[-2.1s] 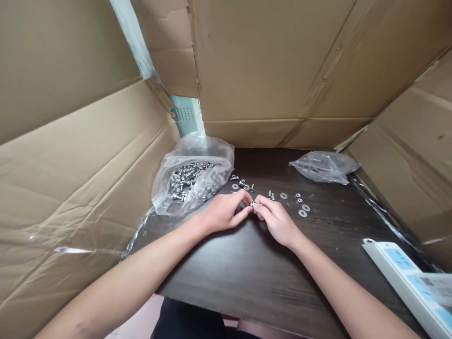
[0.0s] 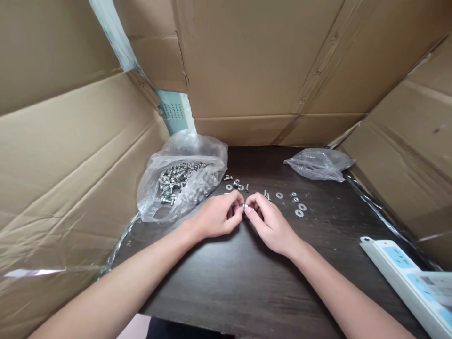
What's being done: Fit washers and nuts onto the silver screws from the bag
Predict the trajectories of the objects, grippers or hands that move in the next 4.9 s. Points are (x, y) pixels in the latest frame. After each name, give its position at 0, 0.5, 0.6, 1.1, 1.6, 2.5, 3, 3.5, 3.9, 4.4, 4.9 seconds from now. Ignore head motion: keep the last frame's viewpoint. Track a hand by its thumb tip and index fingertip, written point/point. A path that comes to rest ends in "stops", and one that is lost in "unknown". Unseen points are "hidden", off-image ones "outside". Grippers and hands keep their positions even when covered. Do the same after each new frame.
silver screw with nut: (236, 184) (236, 184) (236, 184) (236, 184) (236, 184) (236, 184) (236, 184) (236, 184) (238, 186) (240, 192) (240, 195)
left hand: (242, 212)/(242, 208) (243, 212)/(243, 207) (243, 212)/(243, 207) (242, 210)/(243, 207) (242, 214)/(243, 209) (188, 171)/(183, 176) (197, 169)/(200, 167) (235, 190)/(239, 183) (236, 194)/(240, 182) (236, 194)/(240, 188) (237, 198)/(241, 190)
right hand: (246, 206)/(248, 212) (247, 206)/(249, 217) (247, 206)/(248, 216) (247, 205)/(252, 217) (248, 205)/(254, 219) (255, 202)/(251, 213) (265, 192)/(263, 200) (265, 191)/(262, 194) (261, 192)/(259, 192) (260, 194)/(257, 194) (256, 197)/(253, 197)

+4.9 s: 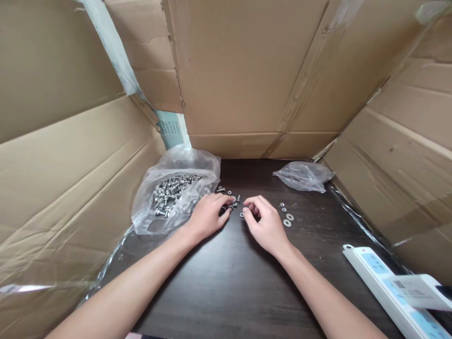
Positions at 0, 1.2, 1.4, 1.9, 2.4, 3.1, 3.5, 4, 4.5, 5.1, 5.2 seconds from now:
silver screw with nut: (232, 206) (235, 215) (235, 215) (235, 216) (235, 213) (236, 212) (237, 211) (241, 209) (239, 208) stops
left hand: (229, 209)/(233, 202) (230, 221)/(239, 206) (231, 220)/(239, 206) (231, 219)/(239, 205) (232, 216)/(238, 205) (234, 214)/(237, 206) (232, 214)/(237, 207) (239, 213)/(240, 209) (238, 214)/(237, 209) stops
right hand: (246, 208)/(244, 208) (240, 218)/(236, 216) (239, 217)/(236, 215) (240, 219)/(236, 217) (240, 216)/(237, 215) (242, 214)/(240, 215) (243, 214)/(241, 216) (242, 212)/(242, 215) (245, 210)/(241, 206) (242, 213)/(239, 210) (241, 214)/(239, 211)

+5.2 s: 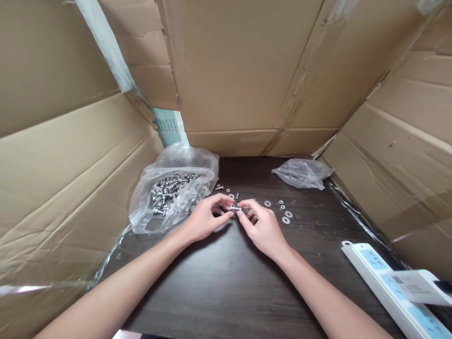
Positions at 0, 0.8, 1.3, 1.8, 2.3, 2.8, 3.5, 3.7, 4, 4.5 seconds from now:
silver screw with nut: (235, 208) (235, 210) (235, 212) (235, 211) (232, 212) (232, 213) (236, 219) stops
left hand: (233, 213)/(234, 204) (232, 214)/(235, 208) (232, 217)/(235, 209) (231, 214)/(234, 212) (230, 215)/(230, 218) (231, 215)/(230, 218) (233, 220)/(228, 226) stops
right hand: (239, 212)/(237, 209) (238, 213)/(236, 211) (238, 214)/(235, 212) (238, 213)/(236, 212) (237, 215)/(233, 213) (236, 215)/(232, 216) (238, 212)/(247, 228) (237, 212)/(247, 229) (238, 212)/(247, 232) (239, 217)/(242, 224)

